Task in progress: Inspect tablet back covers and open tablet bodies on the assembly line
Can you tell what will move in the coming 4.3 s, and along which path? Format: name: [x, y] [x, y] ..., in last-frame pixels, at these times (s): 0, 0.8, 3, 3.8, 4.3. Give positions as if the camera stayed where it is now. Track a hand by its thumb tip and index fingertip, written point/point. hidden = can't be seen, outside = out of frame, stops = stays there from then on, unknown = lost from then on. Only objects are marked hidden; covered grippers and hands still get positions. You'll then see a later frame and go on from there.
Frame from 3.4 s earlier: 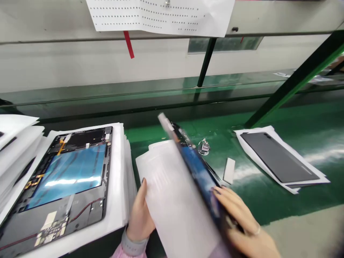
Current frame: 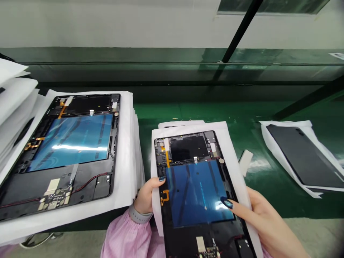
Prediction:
black tablet back cover: [199, 197] [214, 185] [210, 176] [195, 164] [195, 163]
white foam sheet: [157, 193] [251, 163] [254, 150] [168, 170] [168, 168]
right hand: [224, 194]/[217, 189] [238, 185]/[231, 177] unknown

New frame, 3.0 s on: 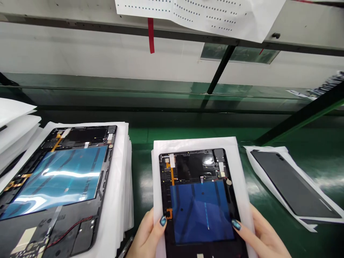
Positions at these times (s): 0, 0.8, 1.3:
black tablet back cover: [201, 211] [187, 196] [187, 194]
white foam sheet: [238, 183] [159, 204] [160, 202]
left hand: [161, 214]/[166, 205] [161, 192]/[149, 176] [161, 191]/[154, 179]

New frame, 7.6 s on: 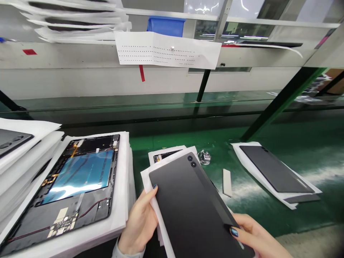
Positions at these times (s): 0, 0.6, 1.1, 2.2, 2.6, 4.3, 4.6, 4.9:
black tablet back cover: [196, 211] [194, 208] [195, 182] [208, 188] [215, 183] hidden hidden hidden
white foam sheet: [156, 208] [169, 240] [197, 230] [188, 202] [194, 197] hidden hidden hidden
left hand: [157, 187]/[159, 175] [156, 181]/[166, 174] [158, 176]/[170, 172] [189, 220]/[183, 180] [182, 203]/[174, 179] unknown
right hand: [231, 223]/[219, 213] [222, 201]/[211, 191] [221, 181]/[210, 170] [224, 202]/[221, 193] [226, 201]/[222, 194] unknown

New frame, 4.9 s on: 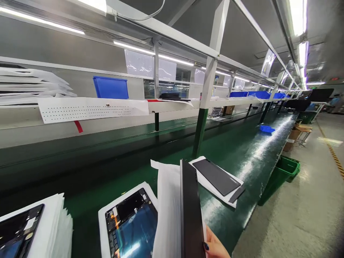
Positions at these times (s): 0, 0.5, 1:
white foam sheet: hidden [149, 227] [145, 239]

